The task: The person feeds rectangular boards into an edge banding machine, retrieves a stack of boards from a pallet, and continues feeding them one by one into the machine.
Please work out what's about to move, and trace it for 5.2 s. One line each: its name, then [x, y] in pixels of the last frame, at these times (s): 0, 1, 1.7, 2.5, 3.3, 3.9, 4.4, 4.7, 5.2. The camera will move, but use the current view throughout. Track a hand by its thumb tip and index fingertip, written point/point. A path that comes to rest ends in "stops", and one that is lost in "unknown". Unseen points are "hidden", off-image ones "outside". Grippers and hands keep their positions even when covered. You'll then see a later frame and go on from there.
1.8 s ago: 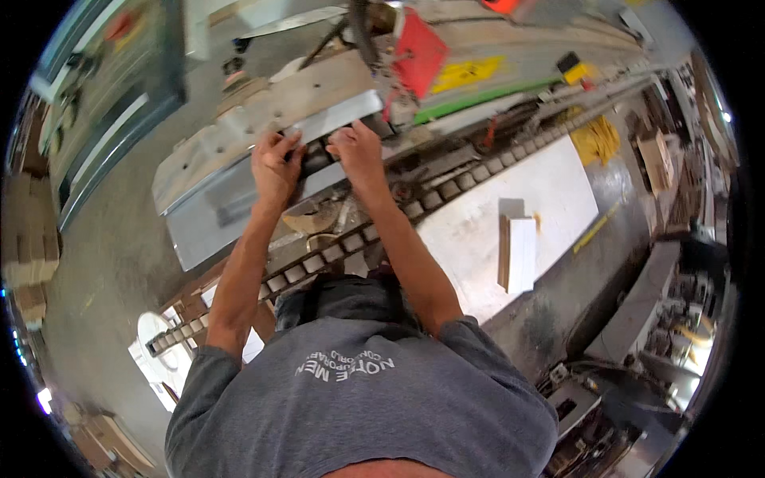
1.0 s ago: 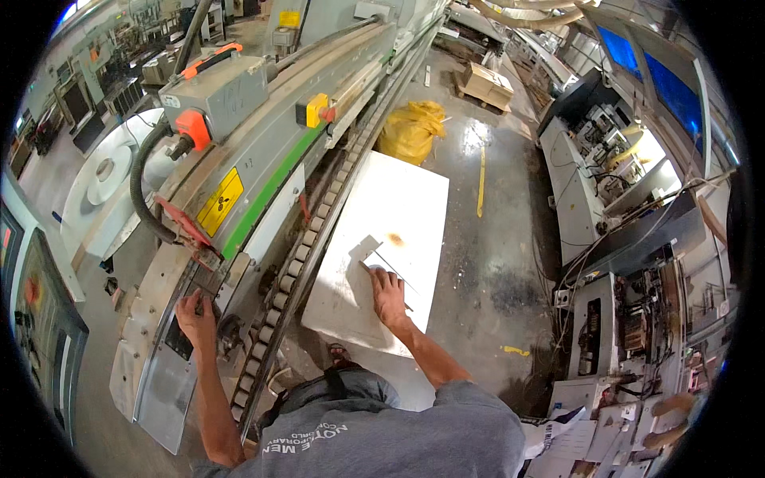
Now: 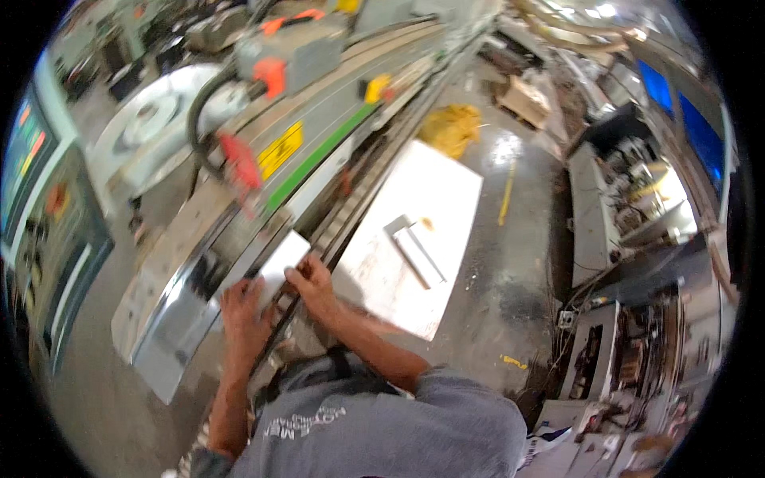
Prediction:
narrow white board: [274, 270] [167, 291] [220, 225] hidden hidden hidden hidden hidden hidden
narrow white board: hidden [429, 248] [429, 248] [435, 246] [193, 293] [173, 295] [201, 250] [229, 225] hidden
left hand: [267, 309]/[259, 282] [175, 321]/[163, 311] [223, 251]/[212, 243] [247, 259]/[241, 251] [196, 326]/[182, 307] [169, 330]/[161, 321] [194, 285]/[187, 277] [221, 251]/[214, 244] [237, 235]/[233, 225]
right hand: [291, 270]/[294, 262] [190, 300]/[198, 299] [245, 244]/[246, 230] [431, 252]/[439, 237] [217, 314]/[216, 294] [183, 314]/[185, 300] [211, 265]/[218, 267] [240, 238]/[244, 229] [402, 264]/[412, 238]

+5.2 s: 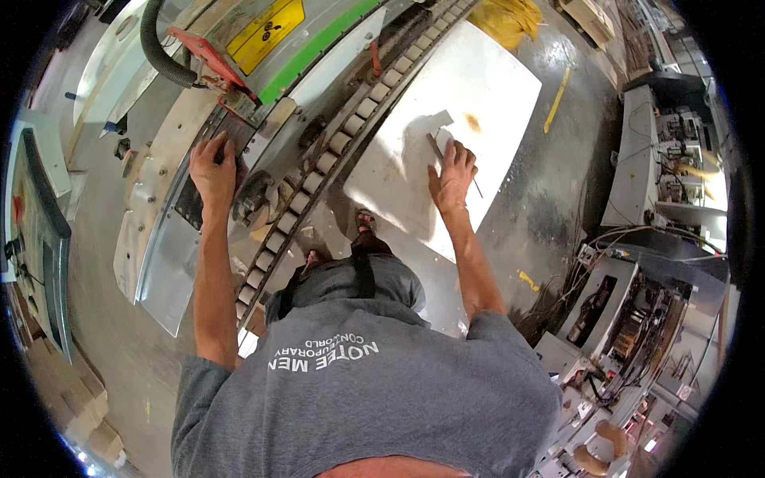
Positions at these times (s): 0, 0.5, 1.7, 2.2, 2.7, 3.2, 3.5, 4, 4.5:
narrow white board: [452, 158] [431, 161] [161, 231] [189, 166] [219, 124] hidden hidden hidden hidden
narrow white board: [471, 165] [471, 165] [471, 165] [471, 165] [471, 165] [467, 151] [428, 151] [189, 228] [162, 234]
left hand: [227, 143]/[222, 133] [238, 179]/[228, 165] [165, 263]/[156, 257] [189, 201]/[181, 196] [225, 139]/[219, 136] [238, 160]/[234, 151] [280, 205]/[264, 182] [203, 253]/[187, 237] [169, 264]/[154, 258]
right hand: [432, 170]/[448, 141] [435, 166]/[439, 161] [178, 246]/[179, 236] [200, 188]/[206, 165] [263, 171]/[258, 144] [462, 160]/[474, 144] [427, 150]/[432, 137] [217, 236]/[216, 214] [181, 246]/[188, 211]

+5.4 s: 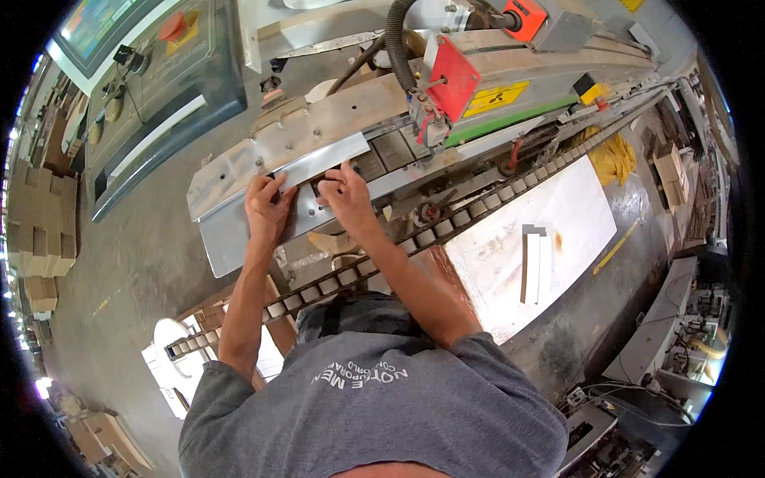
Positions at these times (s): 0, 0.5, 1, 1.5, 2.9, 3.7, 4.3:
narrow white board: [320, 159] [385, 135] hidden hidden hidden hidden hidden
narrow white board: [532, 268] [532, 268] [525, 264] [525, 267] [287, 178] [374, 138] hidden
left hand: [292, 190]/[284, 176] [364, 155]/[359, 142] [384, 154]/[382, 143] [405, 241]/[400, 210] [264, 207]/[255, 192] [341, 166]/[332, 152] [376, 159]/[373, 146]
right hand: [322, 182]/[334, 166] [417, 183]/[423, 160] [514, 265]/[526, 246] [506, 254]/[515, 242] [297, 197]/[306, 183] [383, 151]/[391, 143] [505, 252]/[523, 239]

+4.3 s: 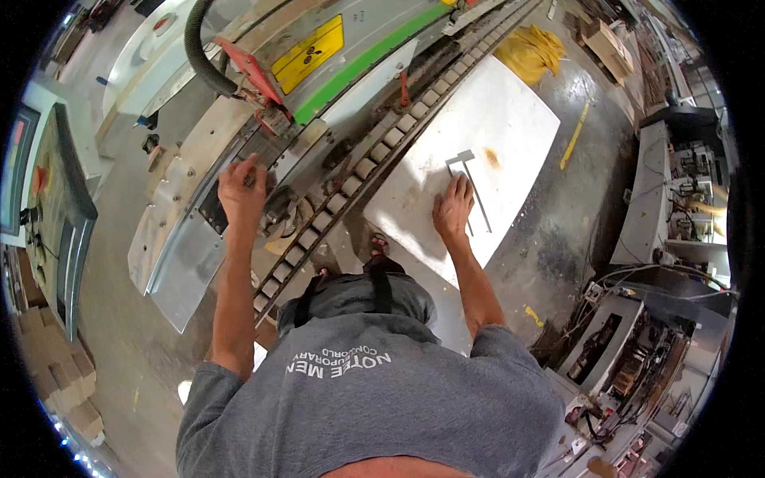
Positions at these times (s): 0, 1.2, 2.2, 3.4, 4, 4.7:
narrow white board: [465, 197] [193, 230] [201, 207] hidden hidden hidden
narrow white board: [483, 195] [483, 195] [483, 195] [466, 206] [234, 224] [191, 229]
narrow white board: hidden hidden hidden [472, 208] [268, 219] [206, 245]
left hand: [259, 168]/[252, 157] [197, 254]/[185, 240] [201, 240]/[189, 231] [273, 191]/[265, 176] [270, 265]/[256, 234] [199, 261]/[186, 248]
right hand: [442, 196]/[457, 176] [214, 242]/[221, 219] [216, 224]/[222, 203] [465, 209]/[474, 204] [257, 237]/[264, 213] [217, 268]/[210, 247]

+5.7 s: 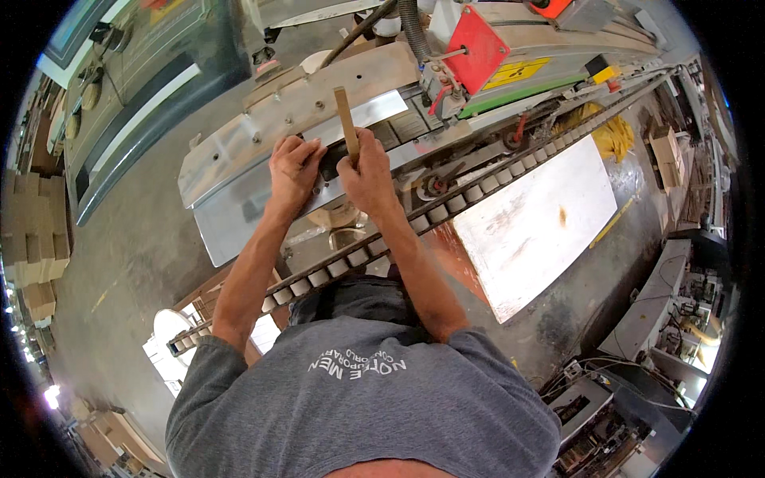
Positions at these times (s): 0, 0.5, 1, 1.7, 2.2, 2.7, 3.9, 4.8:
narrow white board: [356, 119] [400, 100] hidden hidden hidden hidden hidden hidden
narrow white board: [349, 129] [391, 150] [403, 198] [249, 180] [248, 176] [248, 176] [375, 109] [389, 97]
left hand: [322, 150]/[318, 144] [379, 123]/[378, 115] [374, 244]/[368, 198] [227, 215]/[209, 192] [224, 209]/[214, 194] [221, 208]/[214, 194] [348, 137]/[342, 121] [381, 111]/[378, 105]
right hand: [347, 159]/[353, 133] [399, 185]/[402, 148] [405, 196]/[397, 180] [253, 208]/[267, 182] [242, 211]/[263, 180] [244, 214]/[259, 182] [393, 133]/[396, 115] [431, 284]/[432, 256]

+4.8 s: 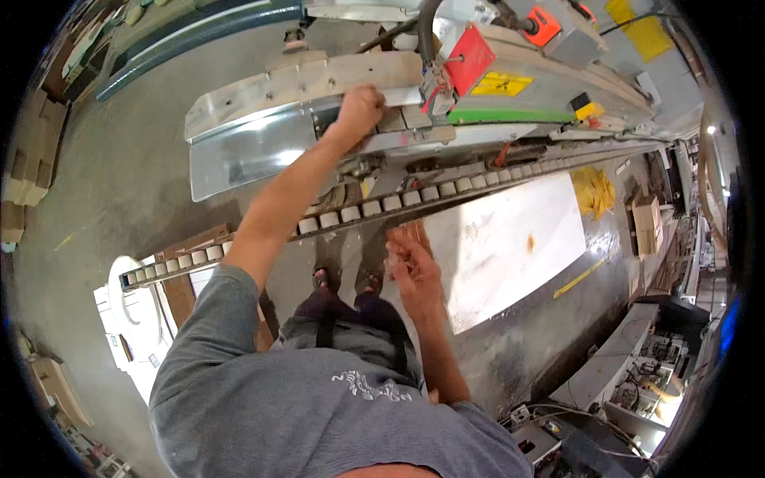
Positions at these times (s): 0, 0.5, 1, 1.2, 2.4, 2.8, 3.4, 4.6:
left hand: [382, 108]/[381, 102] [365, 161]/[359, 135] unknown
right hand: [394, 260]/[399, 234] [422, 270]/[424, 245] outside/[398, 390] outside/[243, 436] [349, 374]/[345, 369] [361, 384]/[362, 379] [288, 376]/[271, 375] [275, 393]/[270, 401]

